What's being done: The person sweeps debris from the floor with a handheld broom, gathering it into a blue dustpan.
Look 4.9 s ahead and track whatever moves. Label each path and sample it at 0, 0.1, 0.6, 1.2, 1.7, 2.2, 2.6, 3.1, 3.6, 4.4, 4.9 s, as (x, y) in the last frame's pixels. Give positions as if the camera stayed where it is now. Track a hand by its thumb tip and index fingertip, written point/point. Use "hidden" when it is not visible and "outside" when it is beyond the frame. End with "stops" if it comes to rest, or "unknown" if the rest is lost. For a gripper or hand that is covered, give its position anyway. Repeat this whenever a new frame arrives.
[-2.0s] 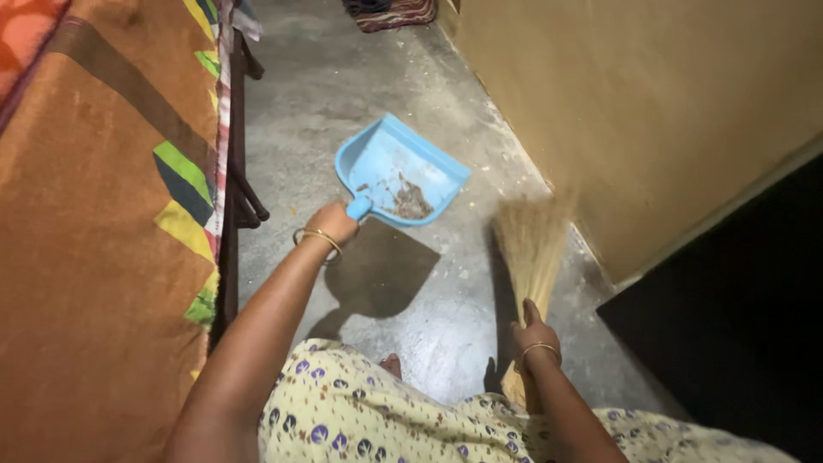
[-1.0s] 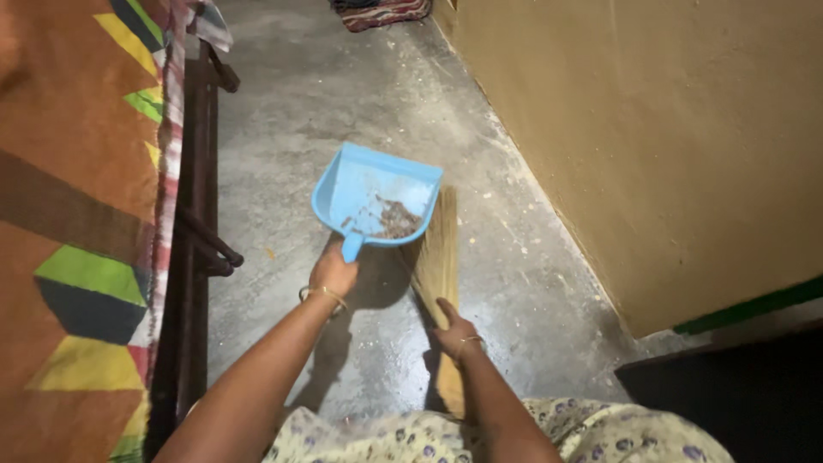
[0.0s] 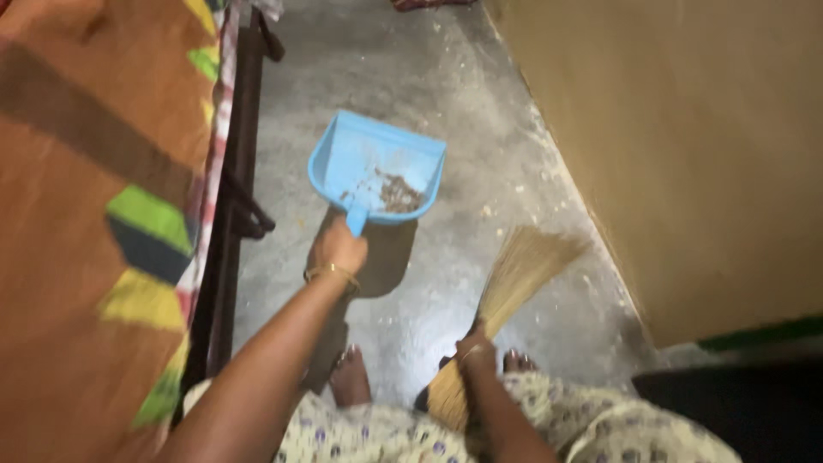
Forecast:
blue plastic dustpan: (378, 168) (380, 176) (393, 146) (371, 174) (348, 170) (384, 183) (415, 152) (347, 133) (340, 136) (396, 155) (395, 149)
handheld straw broom: (499, 306) (483, 302) (472, 252) (463, 261) (465, 273) (497, 261) (458, 251) (475, 284) (497, 255) (486, 252) (383, 266)
left hand: (354, 238)/(348, 228) (365, 243)/(355, 226) (381, 214)/(366, 193) (352, 231)/(341, 217) (332, 234)/(320, 216) (362, 240)/(353, 222) (393, 200)/(387, 191) (326, 184)/(326, 183) (324, 197)/(314, 184) (384, 214)/(366, 210) (384, 215)/(365, 208)
right hand: (458, 347)/(476, 319) (441, 346)/(460, 318) (460, 308)/(469, 279) (456, 313)/(462, 282) (456, 318)/(463, 290) (477, 294)/(489, 272) (457, 296)/(458, 265) (453, 306)/(465, 283) (470, 276)/(488, 262) (460, 283)/(478, 263) (402, 311)/(389, 282)

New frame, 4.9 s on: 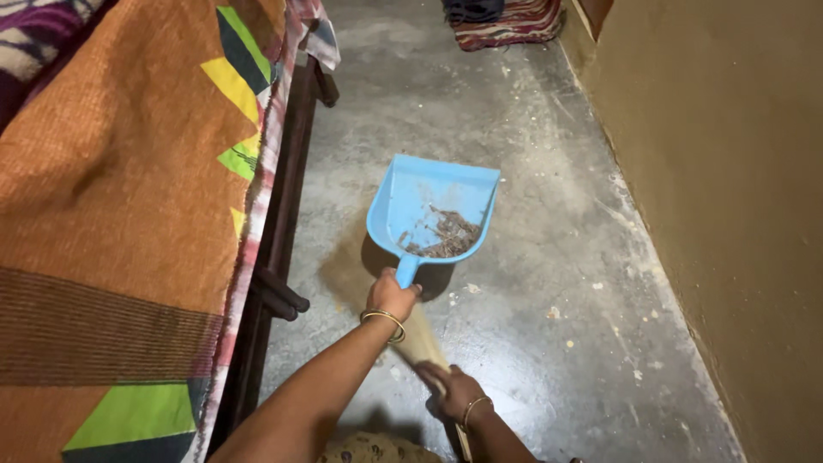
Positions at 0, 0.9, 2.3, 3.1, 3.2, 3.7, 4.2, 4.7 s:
blue plastic dustpan: (433, 211) (367, 181) (350, 224) (368, 220) (368, 220) (408, 221) (423, 228) (413, 229)
handheld straw broom: (418, 341) (431, 303) (468, 248) (524, 236) (553, 241) (530, 359) (607, 264) (559, 349)
left hand: (419, 287)/(399, 277) (369, 249)/(343, 245) (391, 300)/(368, 297) (396, 298)/(371, 291) (396, 299)/(372, 291) (415, 302)/(397, 290) (429, 304)/(411, 293) (423, 305)/(406, 296)
right hand: (437, 398)/(425, 360) (465, 329)/(440, 303) (475, 308)/(469, 275) (541, 274)/(527, 258) (575, 281)/(562, 262) (590, 393)/(556, 384) (628, 303)/(620, 300) (598, 376)/(625, 359)

